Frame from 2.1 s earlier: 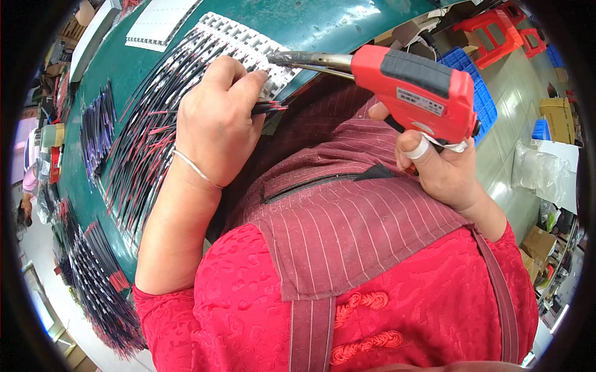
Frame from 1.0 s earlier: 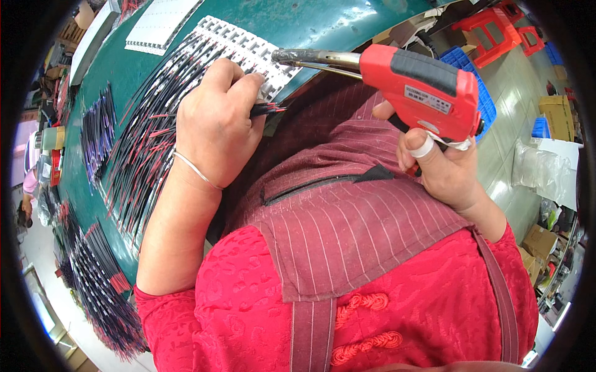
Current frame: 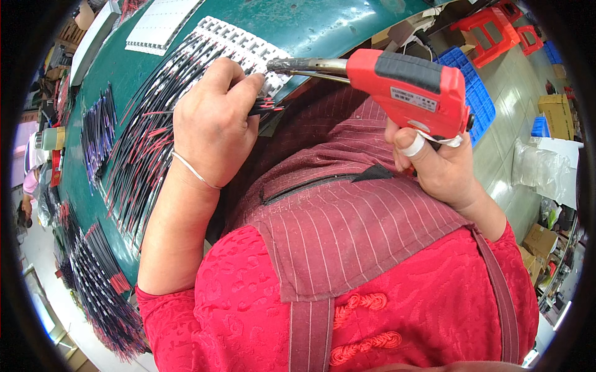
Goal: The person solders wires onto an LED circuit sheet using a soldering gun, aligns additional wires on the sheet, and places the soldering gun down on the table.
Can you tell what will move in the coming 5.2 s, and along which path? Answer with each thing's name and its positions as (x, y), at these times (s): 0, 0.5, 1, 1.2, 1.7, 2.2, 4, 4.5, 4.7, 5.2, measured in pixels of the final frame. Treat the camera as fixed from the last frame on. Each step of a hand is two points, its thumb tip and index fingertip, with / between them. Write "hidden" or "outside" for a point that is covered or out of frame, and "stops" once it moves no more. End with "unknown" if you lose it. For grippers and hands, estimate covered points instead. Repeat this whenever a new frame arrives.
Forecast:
red soldering gun: (405, 89) (412, 87) (403, 88) (400, 88) (405, 85) (407, 86) (427, 111) (423, 105) stops
bunch of black wires with red tips: (259, 107) (258, 107) (257, 109) (261, 111) (264, 112) (261, 110) (273, 119) (281, 119) stops
left hand: (243, 104)/(259, 80) (242, 107)/(259, 81) (239, 107)/(261, 77) (243, 107)/(263, 77) (249, 106)/(263, 77) (247, 105)/(262, 77) (253, 113)/(270, 92) (252, 117)/(277, 86) (254, 117)/(277, 85) (258, 115)/(276, 84)
right hand: (392, 141)/(386, 113) (399, 136)/(393, 101) (391, 138)/(385, 110) (392, 134)/(385, 106) (393, 131)/(387, 101) (397, 134)/(389, 100) (413, 161)/(405, 125) (408, 151)/(400, 122) (407, 153)/(402, 130) (407, 150)/(400, 113)

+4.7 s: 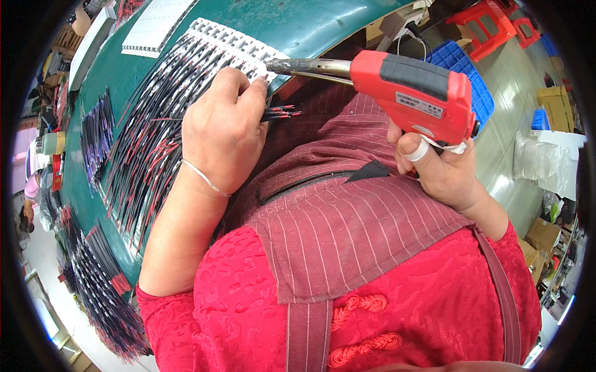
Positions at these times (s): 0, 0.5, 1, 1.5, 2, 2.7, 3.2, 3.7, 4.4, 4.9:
red soldering gun: (411, 91) (410, 90) (413, 88) (415, 89) (414, 92) (408, 93) (419, 90) (429, 82) outside outside
bunch of black wires with red tips: (273, 113) (276, 113) (275, 113) (272, 114) (267, 106) (265, 104) (264, 104) (251, 128) (128, 183) (89, 241)
left hand: (246, 113)/(266, 80) (250, 111)/(265, 80) (253, 109)/(265, 82) (248, 111)/(265, 83) (235, 105)/(264, 81) (232, 105)/(261, 81) (234, 105)/(261, 80) (222, 123)/(255, 87) (121, 192)/(117, 157) (80, 209)/(79, 200)
right hand: (399, 142)/(392, 119) (399, 139)/(389, 101) (396, 138)/(390, 110) (402, 137)/(395, 109) (405, 138)/(393, 108) (397, 134)/(393, 111) (404, 135)/(398, 109) (411, 125)/(401, 99) outside outside

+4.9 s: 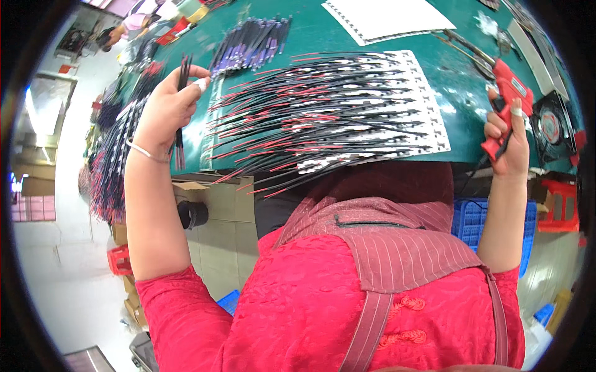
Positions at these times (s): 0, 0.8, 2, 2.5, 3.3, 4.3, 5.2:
red soldering gun: (510, 91) (505, 83) (503, 86) (501, 84) (502, 86) (497, 82) (509, 94)
left hand: (201, 83)/(205, 76) (175, 103)/(175, 96) (234, 343)/(239, 368) outside (230, 368)/outside (233, 345)/(237, 351) (347, 190)/(366, 177)
right hand: (517, 102)/(498, 85) (515, 100)/(498, 83) (506, 91)/(490, 74) (503, 89)/(486, 75) (507, 92)/(485, 77) (505, 91)/(482, 78) (516, 105)/(495, 87)

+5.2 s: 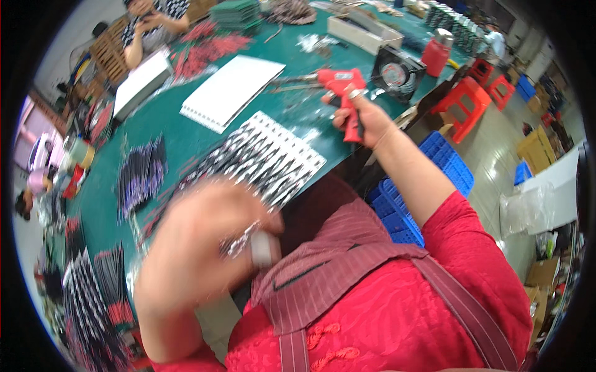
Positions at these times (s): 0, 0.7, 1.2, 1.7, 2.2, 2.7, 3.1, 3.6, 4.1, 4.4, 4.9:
red soldering gun: (342, 82) (334, 80) (344, 77) (359, 116) (351, 76) (351, 73) (360, 73) (410, 65) (387, 110) (361, 112) (302, 100)
white LED circuit sheet with attached wires: (250, 170) (246, 180) (244, 169) (233, 136) (127, 179) (210, 222) (194, 209) (219, 189) (238, 185) (242, 173) (248, 164)
left hand: (261, 246)/(266, 227) (222, 176)/(202, 152) (214, 169)/(203, 149) (184, 181)/(185, 142) (136, 206)/(144, 178) (194, 245)/(198, 225) (187, 219)/(191, 201) (237, 181)/(277, 172) (247, 209)/(222, 181) (253, 207)/(209, 180) (253, 183)/(220, 164)
right hand: (351, 85)/(329, 87) (347, 81)/(324, 82) (354, 77)/(332, 77) (352, 81)/(338, 81) (358, 82)/(336, 75) (365, 76)/(342, 72) (376, 76)/(350, 69) (427, 81)/(393, 65) (410, 118)/(368, 124) (388, 123)/(346, 123) (317, 107)/(290, 107)

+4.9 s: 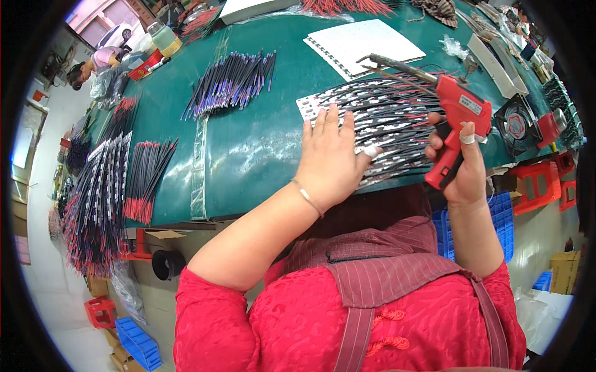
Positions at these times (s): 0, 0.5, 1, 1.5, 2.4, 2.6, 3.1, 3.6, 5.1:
white LED circuit sheet with attached wires: (372, 128) (361, 137) stops
bunch of black wires with blue-purple tips: hidden hidden (269, 57) (264, 57) (227, 99) (230, 98) (262, 64) (272, 59) (263, 118)
left hand: (368, 148)/(345, 111) (265, 78)/(243, 69) (260, 72)/(256, 71) (256, 61)/(249, 62) (221, 73)/(221, 74) (227, 71)/(230, 70) (267, 69)/(269, 68) (268, 61)/(266, 59) (264, 117)/(285, 102)
right hand: (474, 124)/(445, 104) (472, 127)/(444, 110) (473, 129)/(440, 113) (469, 126)/(437, 110) (470, 124)/(440, 108) (473, 123)/(443, 108) (476, 124)/(449, 109) (477, 121)/(449, 107) (467, 120)/(437, 114)

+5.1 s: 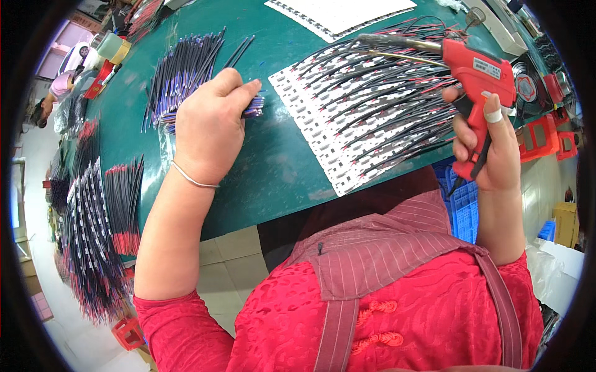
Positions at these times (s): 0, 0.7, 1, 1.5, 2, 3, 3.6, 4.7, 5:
red soldering gun: (477, 73) (389, 71) (377, 81) (374, 83) (366, 83) (381, 73) (380, 85) (377, 90) (390, 83)
bunch of black wires with blue-purple tips: (233, 108) (242, 103) (244, 101) (244, 104) (245, 104) (247, 103) (241, 101) stops
left hand: (234, 106)/(257, 82) (248, 96)/(266, 79) (250, 95)/(266, 79) (257, 93)/(265, 85) unknown
right hand: (495, 93)/(454, 80) (387, 114)/(373, 91) (368, 136)/(361, 109) (365, 137)/(363, 116) (357, 132)/(355, 106) (371, 124)/(365, 96) (368, 135)/(367, 112) (366, 139)/(364, 122) (376, 130)/(372, 105)

